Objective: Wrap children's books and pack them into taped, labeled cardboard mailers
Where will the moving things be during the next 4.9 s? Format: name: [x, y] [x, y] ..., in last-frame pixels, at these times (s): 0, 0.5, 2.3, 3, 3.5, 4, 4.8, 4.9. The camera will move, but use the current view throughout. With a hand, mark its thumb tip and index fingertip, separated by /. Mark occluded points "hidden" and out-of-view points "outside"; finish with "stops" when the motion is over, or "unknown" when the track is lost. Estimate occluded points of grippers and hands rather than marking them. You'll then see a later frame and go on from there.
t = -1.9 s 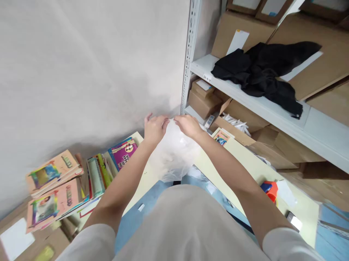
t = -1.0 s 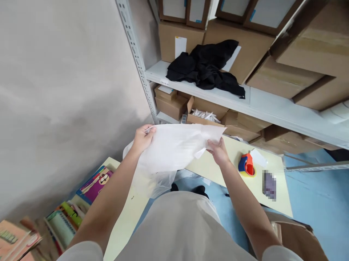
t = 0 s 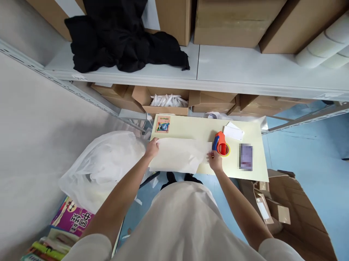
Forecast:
white foam wrapping sheet: [182, 155] [180, 149] [176, 150] [176, 150] [178, 151] [176, 151] [187, 149] [186, 149]
small peach children's book: [163, 125] [163, 125] [164, 125] [192, 151] [193, 152] [192, 152] [192, 146] [190, 147]
left hand: [158, 144]/[160, 141] [166, 143]/[160, 135] unknown
right hand: [209, 154]/[208, 153] [194, 158]/[192, 149] [166, 128]/[167, 126] [198, 157]/[197, 156] [199, 159]/[204, 152] unknown

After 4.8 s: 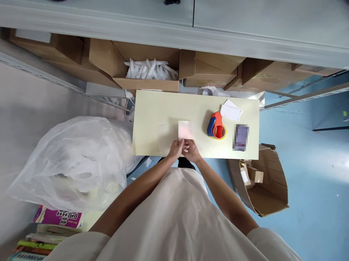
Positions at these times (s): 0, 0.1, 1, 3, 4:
white foam wrapping sheet: [179, 135] [178, 135] [181, 133] [155, 111] [149, 105]
small peach children's book: [185, 132] [182, 132] [186, 132] [155, 111] [149, 106]
left hand: [186, 139]/[188, 143] [181, 140]/[182, 143] [184, 144]/[180, 133] [152, 125]/[149, 118] [148, 139]/[148, 133]
right hand: [182, 151]/[181, 141] [180, 154]/[178, 144] [189, 140]/[193, 135] [160, 125]/[160, 116] [167, 136]/[170, 130]

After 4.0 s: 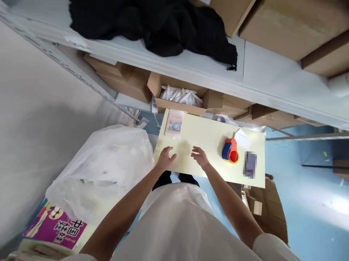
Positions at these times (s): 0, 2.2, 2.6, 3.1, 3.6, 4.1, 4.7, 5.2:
small cardboard box with white labels: hidden outside outside outside outside outside [219, 201] [207, 154]
left hand: [174, 155]/[173, 149] outside outside outside unknown

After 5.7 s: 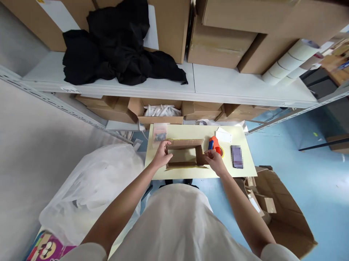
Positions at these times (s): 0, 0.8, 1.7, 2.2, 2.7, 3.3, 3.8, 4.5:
small cardboard box with white labels: [184, 154] [188, 164] [182, 159] [182, 157] [189, 153] [190, 153] [188, 156] [186, 160]
orange and blue tape dispenser: [215, 146] [215, 146] [215, 146] [215, 146] [215, 146] [214, 146] [221, 144] [201, 150]
left hand: [169, 155]/[171, 144] [175, 164]/[177, 164] [170, 167]/[167, 158] [171, 164]/[168, 153] [180, 161]/[178, 150] [183, 166]/[186, 154] [182, 166]/[186, 156] [184, 151]/[183, 146]
right hand: [204, 156]/[204, 155] [201, 157]/[201, 154] [201, 162]/[200, 152] [199, 161]/[196, 151] [203, 162]/[204, 150] [209, 152]/[212, 152] [225, 149]/[224, 153] [207, 144]/[213, 151]

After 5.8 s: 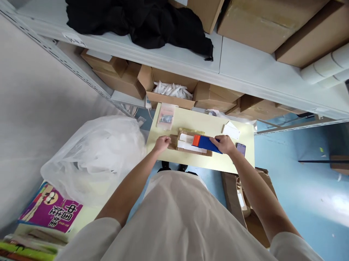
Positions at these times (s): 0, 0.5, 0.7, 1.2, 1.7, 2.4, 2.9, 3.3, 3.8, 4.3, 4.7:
small cardboard box with white labels: [188, 144] [193, 144] [194, 144] [201, 142] [200, 140] [197, 141] [193, 143] [198, 143] [193, 143] [193, 142] [199, 141]
orange and blue tape dispenser: [206, 143] [205, 145] [205, 145] [229, 148] [220, 148] [222, 149] [229, 152] [228, 142] [226, 146] stops
right hand: [210, 138]/[217, 146] [208, 140]/[212, 146] [209, 139]/[213, 146] [232, 143]/[239, 150] [225, 144]/[231, 149] [224, 144]/[227, 148] [217, 148]/[218, 149] [229, 147]/[229, 149] [212, 157]/[221, 144] [206, 153]/[211, 142] [217, 141]/[213, 141]

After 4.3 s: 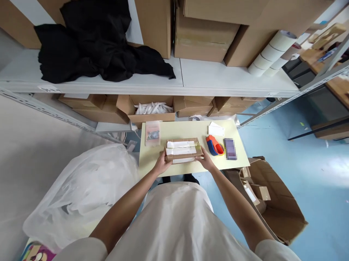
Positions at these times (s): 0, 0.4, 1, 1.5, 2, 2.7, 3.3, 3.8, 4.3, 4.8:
white foam wrapping sheet: [153, 133] [153, 133] [153, 133] [153, 133] [153, 133] [153, 133] [153, 133] [151, 129] [148, 125] [189, 143]
small peach children's book: [153, 133] [153, 133] [153, 133] [153, 133] [153, 133] [153, 133] [153, 133] [151, 130] [148, 126] [189, 143]
left hand: [173, 161]/[167, 148] [175, 147]/[174, 145] [172, 167]/[169, 159] [164, 146]/[162, 143] [175, 156]/[172, 158] [178, 161]/[169, 143] [153, 142]/[149, 140] unknown
right hand: [196, 156]/[199, 145] [202, 142]/[200, 144] [204, 163]/[203, 153] [208, 145]/[208, 142] [204, 154]/[203, 156] [200, 159]/[199, 135] [199, 156]/[198, 134] stops

